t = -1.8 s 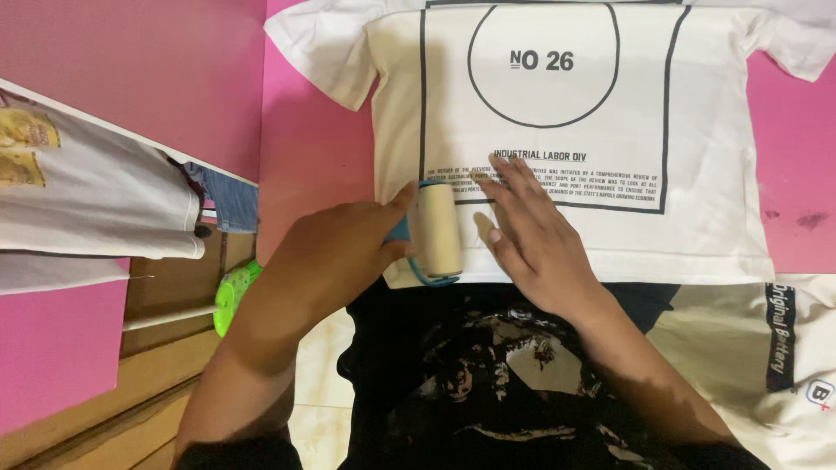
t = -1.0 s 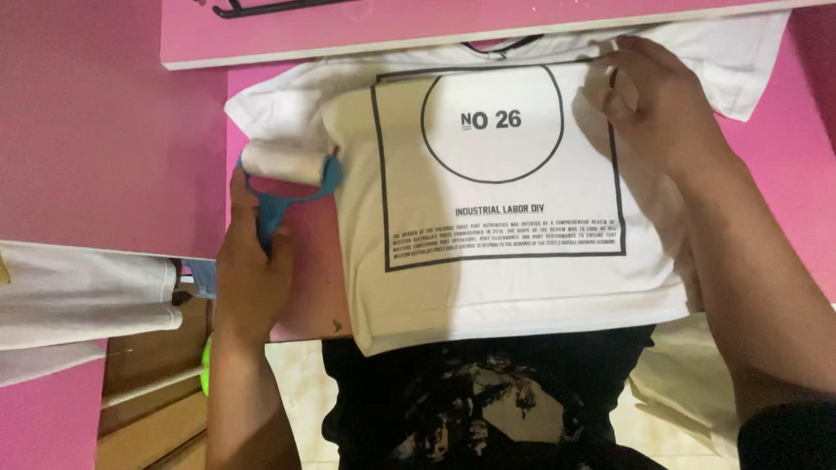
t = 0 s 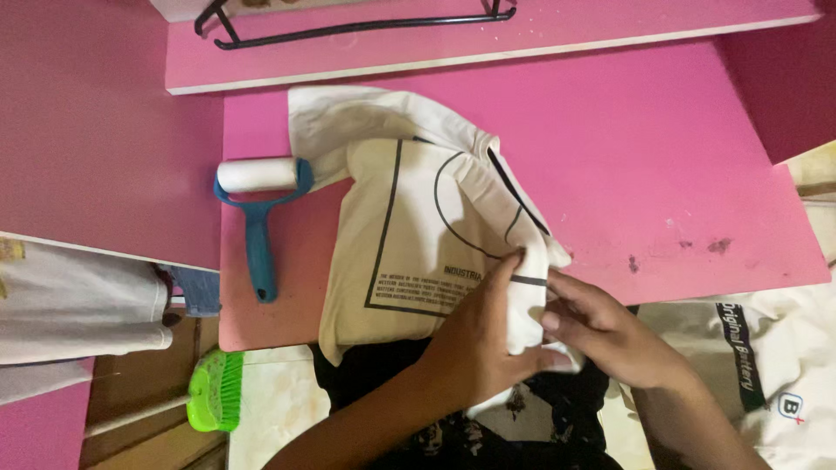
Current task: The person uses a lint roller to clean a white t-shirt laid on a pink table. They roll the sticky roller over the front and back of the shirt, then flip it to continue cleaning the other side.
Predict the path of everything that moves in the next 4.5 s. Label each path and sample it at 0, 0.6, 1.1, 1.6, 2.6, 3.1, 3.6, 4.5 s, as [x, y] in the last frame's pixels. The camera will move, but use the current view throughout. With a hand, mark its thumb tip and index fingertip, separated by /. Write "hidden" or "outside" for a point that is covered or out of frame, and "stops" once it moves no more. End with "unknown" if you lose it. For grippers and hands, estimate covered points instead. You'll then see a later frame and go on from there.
white t-shirt with black NO 26 print: [438, 235] [450, 303] [588, 373] [556, 317] [549, 289] [541, 280] [545, 298] [523, 260]
left hand: [557, 360]/[524, 255] [406, 350]/[400, 276] [366, 408]/[377, 364] [321, 257]/[313, 251] [418, 285]/[410, 255] [436, 374]/[439, 333] [416, 427]/[411, 401] [410, 256]/[408, 219]
right hand: [551, 316]/[527, 283] [485, 227]/[465, 206] [732, 310]/[721, 290] [761, 129]/[801, 82] [622, 341]/[633, 328] [602, 368]/[593, 348] [639, 397]/[638, 374] [613, 199]/[627, 155]

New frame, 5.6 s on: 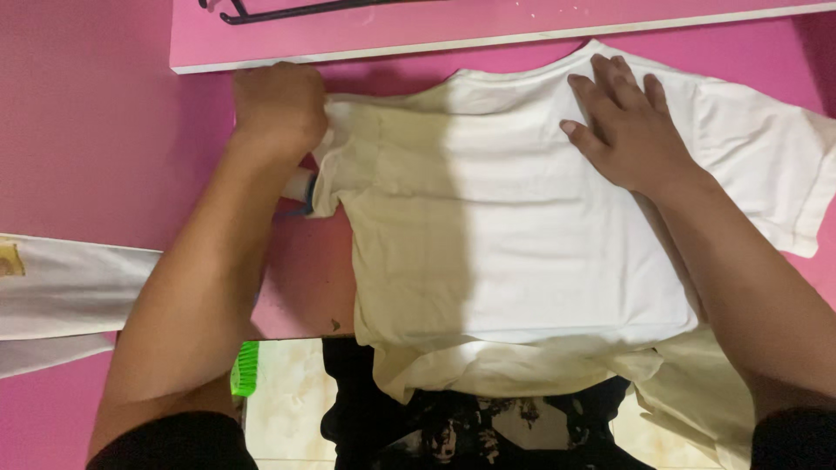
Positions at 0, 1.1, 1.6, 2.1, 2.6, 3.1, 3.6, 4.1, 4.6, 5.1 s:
blue-handled lint roller: [298, 191] [298, 191] [298, 191] [298, 191] [298, 191] [234, 212] [258, 155] [283, 159] [324, 163] [305, 183]
white t-shirt with black NO 26 print: [522, 215] [524, 211] [532, 193] [540, 210] stops
left hand: [308, 114]/[314, 107] [442, 123]/[436, 103] [440, 95]/[423, 51] [413, 222]/[401, 178] [420, 279]/[405, 226] [258, 260]/[219, 216] [287, 214]/[246, 163] [300, 202]/[269, 156] [326, 183]/[304, 139] [312, 204]/[289, 161]
right hand: [566, 127]/[573, 78] [572, 122]/[575, 80] [578, 95]/[590, 46] [619, 194]/[643, 132] [629, 230]/[656, 180] [427, 257]/[413, 224] [382, 200]/[356, 168] [397, 180]/[380, 129] [410, 163]/[388, 126] [409, 164]/[387, 125]

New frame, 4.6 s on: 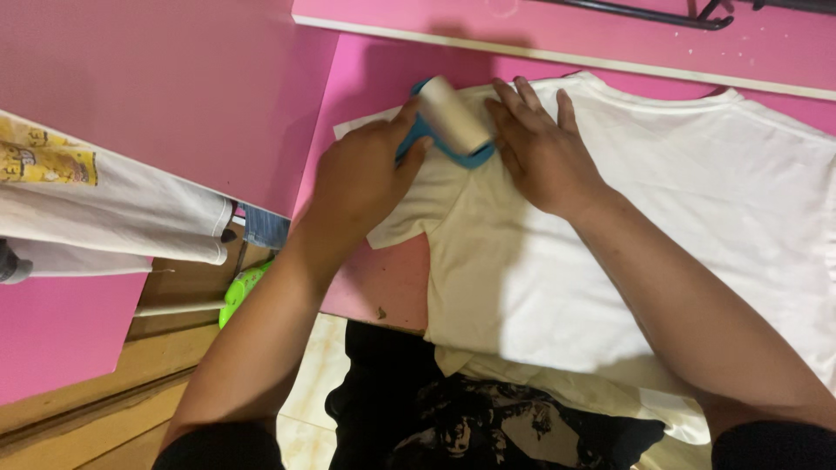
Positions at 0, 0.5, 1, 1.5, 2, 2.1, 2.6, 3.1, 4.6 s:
blue-handled lint roller: [447, 123] [426, 141] [401, 170] [446, 192] [496, 116] [505, 118] [528, 114] [535, 116] [586, 152]
left hand: [424, 146]/[411, 98] [410, 163]/[394, 116] [387, 196]/[370, 147] [430, 216]/[415, 159] [478, 128]/[480, 76] [481, 122]/[492, 74] [511, 115]/[532, 70] [537, 120]/[555, 78] [591, 159]/[605, 104]
right hand: [501, 146]/[489, 103] [501, 146]/[489, 103] [501, 146]/[489, 103] [505, 137]/[495, 92] [619, 153]/[619, 98] [640, 160]/[648, 105] [650, 160]/[666, 105] [656, 162]/[679, 101] [694, 170]/[724, 113]

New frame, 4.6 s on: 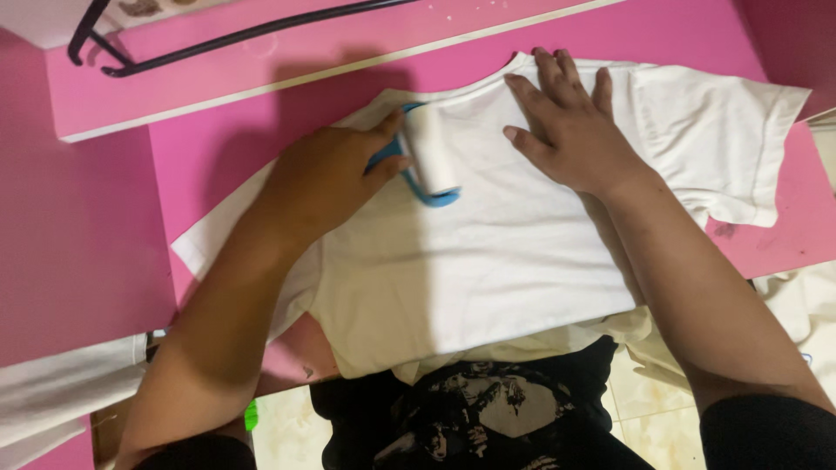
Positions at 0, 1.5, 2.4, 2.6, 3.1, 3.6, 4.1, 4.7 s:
blue-handled lint roller: [423, 151] [535, 114] [641, 103] [620, 114] [606, 108] [675, 125] [752, 121] [762, 123]
left hand: [401, 163]/[397, 112] [512, 121]/[507, 64] [610, 117]/[617, 56] [586, 131]/[594, 70] [580, 116]/[584, 55] [666, 127]/[669, 70] [735, 120]/[741, 69] [748, 123]/[753, 65]
right hand: [509, 134]/[512, 78] [618, 118]/[622, 71] [684, 97]/[680, 65] [688, 105]/[685, 70] [675, 207]/[719, 151] [701, 222]/[763, 166] [714, 232]/[777, 177] [704, 248]/[786, 169]

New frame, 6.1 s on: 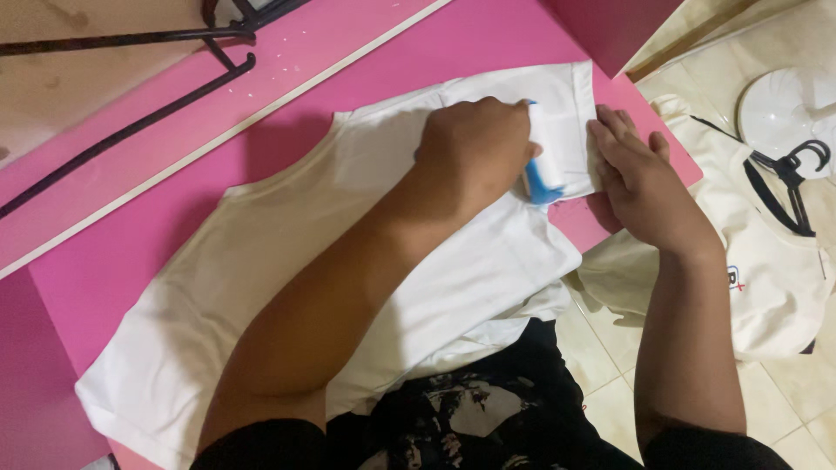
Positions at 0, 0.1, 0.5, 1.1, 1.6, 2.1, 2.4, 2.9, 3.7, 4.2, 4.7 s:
blue-handled lint roller: [542, 148] [553, 145] [525, 141] [491, 139] [451, 154] [401, 168] [389, 165] [386, 165] [317, 202] [322, 206] [298, 219]
left hand: [533, 152]/[512, 133] [544, 147]/[525, 113] [511, 151]/[492, 115] [493, 138]/[469, 118] [442, 161]/[420, 136] [390, 175]/[369, 139] [381, 172]/[360, 154] [376, 170]/[354, 158] [317, 210]/[295, 189] [305, 217]/[286, 182] [277, 236]/[260, 199]
right hand: [606, 171]/[589, 129] [607, 171]/[590, 129] [581, 138]/[564, 95] [551, 111]/[543, 82] [528, 113]/[512, 76] [441, 156]/[425, 110] [441, 151]/[426, 108] [445, 138]/[427, 110] [376, 161]/[359, 126] [377, 160]/[349, 124] [331, 198]/[302, 166]

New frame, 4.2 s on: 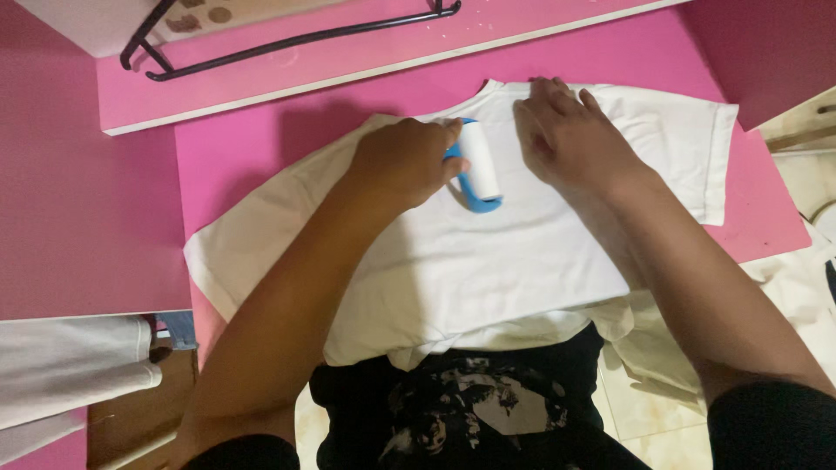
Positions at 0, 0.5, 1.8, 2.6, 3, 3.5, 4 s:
blue-handled lint roller: [473, 163] [448, 167] [349, 199] [300, 207] [304, 207] [274, 230] [225, 275]
left hand: [456, 168]/[446, 129] [426, 176]/[418, 135] [342, 199]/[328, 175] [297, 208]/[284, 186] [291, 208]/[281, 185] [249, 250]/[234, 206] [205, 286]/[192, 249]
right hand: [531, 140]/[519, 96] [476, 160]/[461, 120] [458, 170]/[441, 127] [387, 196]/[373, 155] [387, 195]/[374, 154] [374, 200]/[352, 165] [318, 267]/[290, 214]

